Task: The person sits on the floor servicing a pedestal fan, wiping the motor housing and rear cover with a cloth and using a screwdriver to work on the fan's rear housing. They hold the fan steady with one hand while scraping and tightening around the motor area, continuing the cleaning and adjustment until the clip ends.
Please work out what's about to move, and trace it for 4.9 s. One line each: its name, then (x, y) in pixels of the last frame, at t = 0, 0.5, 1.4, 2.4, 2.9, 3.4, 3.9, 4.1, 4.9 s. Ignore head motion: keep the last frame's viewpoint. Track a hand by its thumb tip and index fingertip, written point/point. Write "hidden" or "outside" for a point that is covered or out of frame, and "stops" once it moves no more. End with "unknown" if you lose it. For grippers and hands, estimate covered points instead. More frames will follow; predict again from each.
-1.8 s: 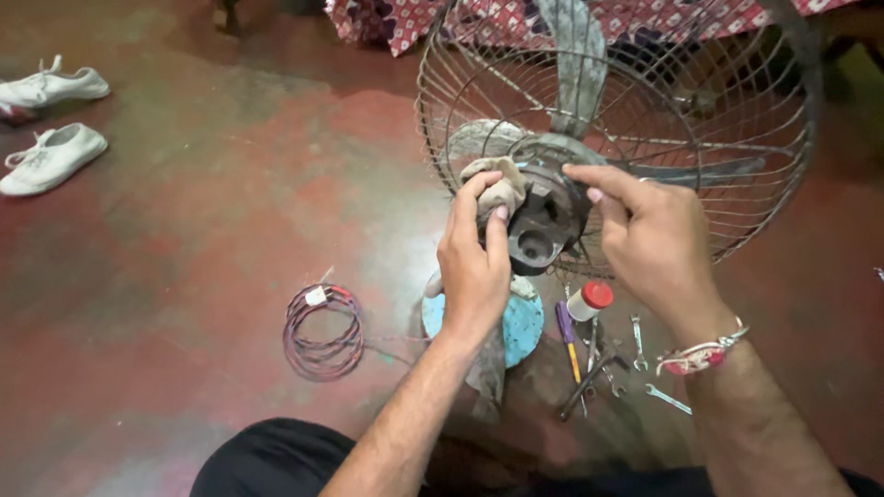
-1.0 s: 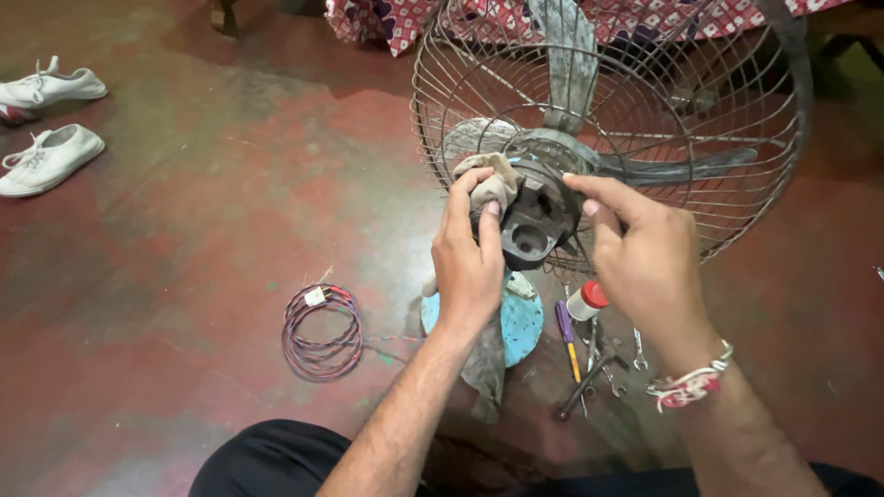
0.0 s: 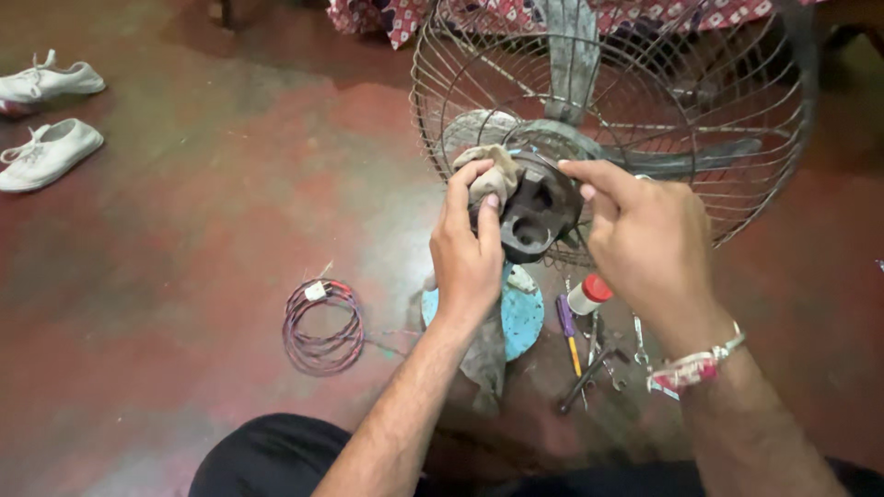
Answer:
pedestal fan with chipped blue paint: (548, 157) (551, 158) (517, 152) (483, 152) (495, 148) (496, 149) (488, 150) (495, 146) (538, 144)
dirty grey cloth: (490, 179) (491, 181) (457, 271) (461, 261) (455, 283) (458, 314) (438, 275) (453, 307) (457, 307)
thin flat metal scraping tool: (577, 181) (585, 174) (597, 189) (558, 209) (545, 216) (556, 213) (552, 208) (541, 212) (562, 212)
left hand: (487, 198)/(483, 164) (488, 197)/(486, 166) (513, 178)/(515, 141) (468, 251)/(478, 234) (459, 213)/(462, 197) (480, 223)/(481, 207) (425, 163)/(436, 160) (481, 212)/(487, 196) (441, 239)/(437, 227)
right hand: (589, 187)/(565, 164) (597, 179)/(578, 157) (605, 207)/(600, 172) (563, 219)/(553, 184) (548, 224)/(540, 189) (559, 224)/(550, 187) (555, 220)/(546, 183) (547, 223)/(535, 189) (564, 227)/(563, 194)

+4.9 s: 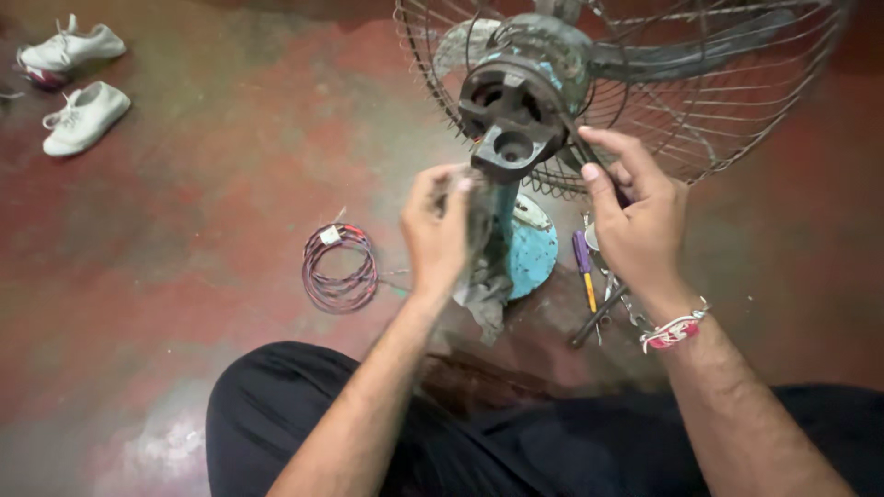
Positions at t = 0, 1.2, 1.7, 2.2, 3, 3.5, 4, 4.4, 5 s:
pedestal fan with chipped blue paint: (536, 66) (536, 66) (570, 72) (537, 97) (552, 88) stops
dirty grey cloth: (481, 255) (515, 218) (520, 205) (520, 206) (522, 201) (537, 208) stops
thin flat metal scraping tool: (587, 152) (620, 157) (644, 155) (661, 138) (618, 177) (619, 176) (607, 176) (620, 166) (591, 180)
left hand: (462, 187)/(459, 176) (519, 196)/(513, 175) (564, 186)/(536, 154) (549, 192)/(536, 164) (542, 200)/(517, 179) (559, 210)/(536, 178) stops
right hand: (589, 168)/(588, 132) (617, 175)/(625, 138) (591, 176)/(626, 122) (619, 160)/(643, 107) (630, 185)/(613, 187) (624, 187)/(636, 196) (618, 180)/(627, 192) (624, 176)/(627, 180) (601, 192)/(601, 204)

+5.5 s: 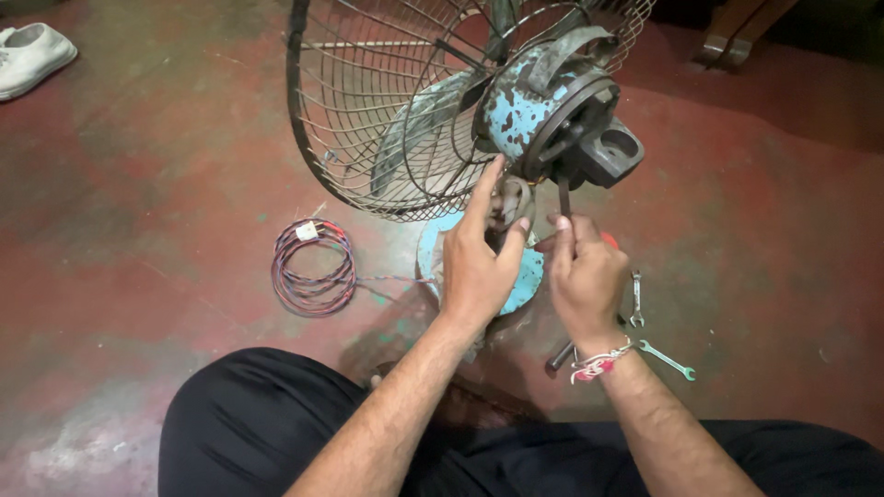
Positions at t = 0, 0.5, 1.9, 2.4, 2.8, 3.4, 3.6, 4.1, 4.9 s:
left hand: (523, 224)/(495, 155) (515, 224)/(495, 157) (514, 227)/(493, 157) (512, 228)/(490, 158) (505, 230)/(485, 162) (508, 232)/(488, 165) (510, 227)/(489, 158) (507, 229)/(486, 161) (502, 230)/(481, 159)
right hand: (561, 222)/(551, 223) (555, 218)/(545, 235) (545, 215)/(530, 234) (545, 218)/(531, 240) (541, 217)/(526, 236) (540, 224)/(527, 245) (549, 215)/(536, 237) (576, 218)/(556, 235) (551, 222)/(539, 249)

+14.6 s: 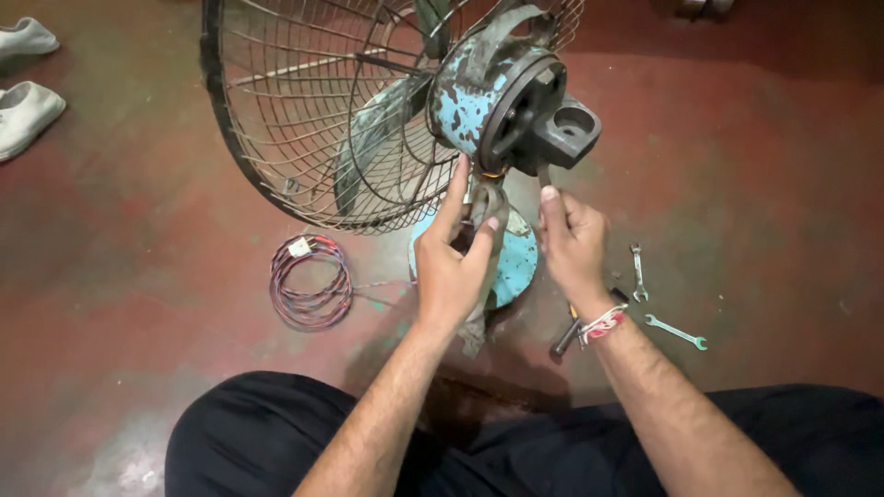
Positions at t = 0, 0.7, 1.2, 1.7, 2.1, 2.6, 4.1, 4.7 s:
thin flat metal scraping tool: (544, 177) (542, 182) (547, 178) (567, 169) (560, 176) (569, 169) (538, 184) (558, 184)
left hand: (493, 223)/(460, 151) (495, 224)/(464, 154) (503, 221)/(472, 150) (501, 223)/(470, 153) (500, 220)/(472, 149) (498, 224)/(470, 156) (490, 227)/(462, 173) (498, 223)/(464, 164)
right hand: (550, 189)/(546, 228) (550, 191)/(557, 212) (558, 188)/(564, 186) (571, 176)/(581, 190) (570, 183)/(576, 187) (572, 178)/(579, 190) (557, 188)/(558, 193) (554, 192)/(563, 205)

